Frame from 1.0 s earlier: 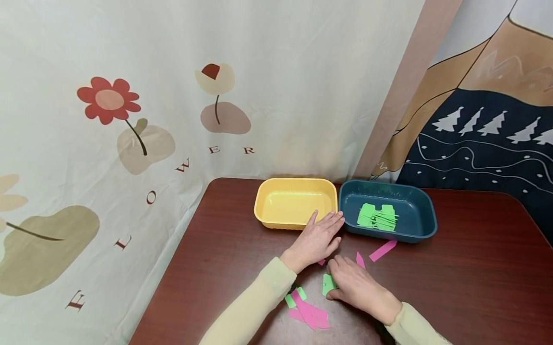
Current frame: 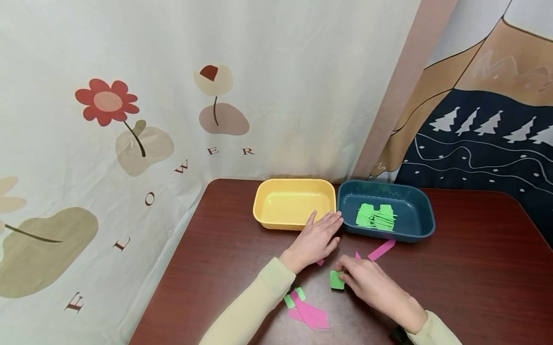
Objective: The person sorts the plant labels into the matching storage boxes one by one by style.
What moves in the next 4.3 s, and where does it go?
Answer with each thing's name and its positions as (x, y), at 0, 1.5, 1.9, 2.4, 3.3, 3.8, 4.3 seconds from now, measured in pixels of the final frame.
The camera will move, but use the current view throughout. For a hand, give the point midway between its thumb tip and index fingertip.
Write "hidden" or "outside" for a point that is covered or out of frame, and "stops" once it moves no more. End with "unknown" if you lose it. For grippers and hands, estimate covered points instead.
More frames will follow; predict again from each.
green T-shaped plant label: (338, 280) (372, 209) (371, 209) (368, 211) (368, 212) hidden hidden
right hand: (331, 277) (370, 204) (368, 201) (365, 203) (384, 203) (395, 213) (409, 221)

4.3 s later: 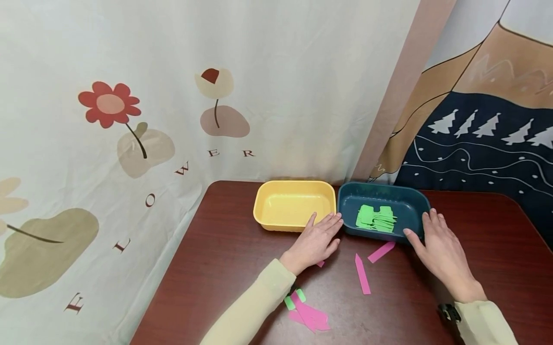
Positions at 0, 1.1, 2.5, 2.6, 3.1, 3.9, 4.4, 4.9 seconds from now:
pink pointed plant label: (320, 264) (320, 264) (314, 258) (314, 257) (313, 259) (313, 259) (311, 260) (305, 248)
right hand: (408, 223) (410, 224) (409, 223) (409, 223) (410, 223) (410, 223) (409, 223) (373, 227)

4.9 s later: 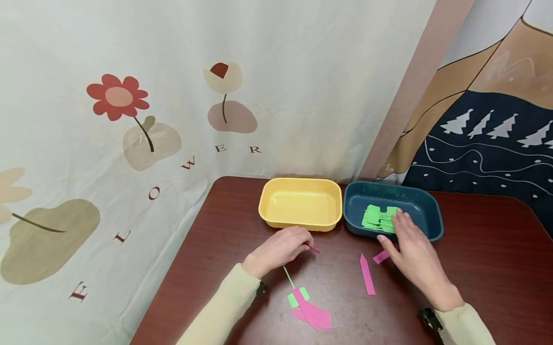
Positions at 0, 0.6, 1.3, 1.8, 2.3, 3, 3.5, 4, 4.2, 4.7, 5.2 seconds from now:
pink pointed plant label: (310, 247) (305, 228) (305, 207) (308, 207) (305, 213) stops
left hand: (302, 249) (299, 228) (298, 205) (298, 205) (296, 212) (300, 206) (302, 229) (306, 264) (309, 282) (309, 313) (303, 311)
right hand: (380, 228) (333, 235) (326, 234) unknown

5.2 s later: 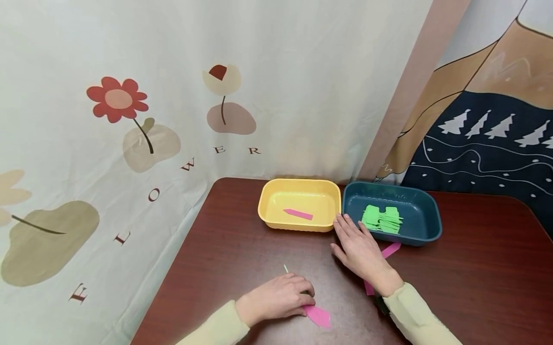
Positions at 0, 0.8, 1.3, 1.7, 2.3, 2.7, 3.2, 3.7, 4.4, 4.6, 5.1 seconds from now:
pink pointed plant label: (309, 310) (311, 303) (307, 286) (304, 270) (303, 239) (308, 221) (305, 210) stops
left hand: (302, 312) (302, 303) (296, 284) (297, 271) (296, 241) (299, 224) (297, 213) stops

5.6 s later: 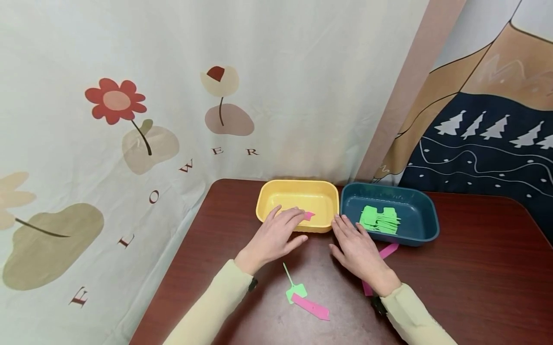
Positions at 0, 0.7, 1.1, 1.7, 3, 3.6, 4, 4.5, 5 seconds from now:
pink pointed plant label: (311, 307) (311, 307) (311, 307) (311, 307) (318, 301) (316, 287) (313, 273) (306, 246) (304, 228)
left hand: (300, 227) (312, 265) (320, 291) (319, 313) (311, 301) (310, 286) (307, 274) (299, 248) (296, 228)

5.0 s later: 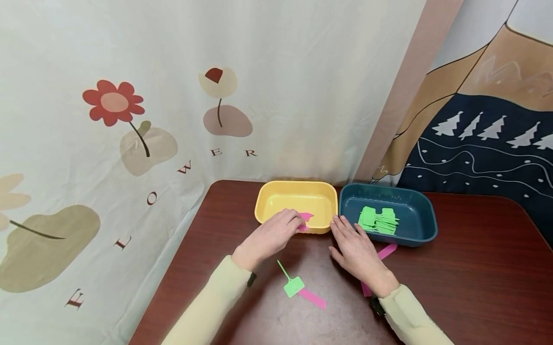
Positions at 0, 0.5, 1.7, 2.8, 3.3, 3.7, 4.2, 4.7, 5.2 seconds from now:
pink pointed plant label: (302, 229) (302, 217) (301, 208) (303, 213) stops
left hand: (294, 229) (293, 217) (296, 209) (297, 213) (299, 209) (300, 208) (304, 215) (306, 239) (311, 273)

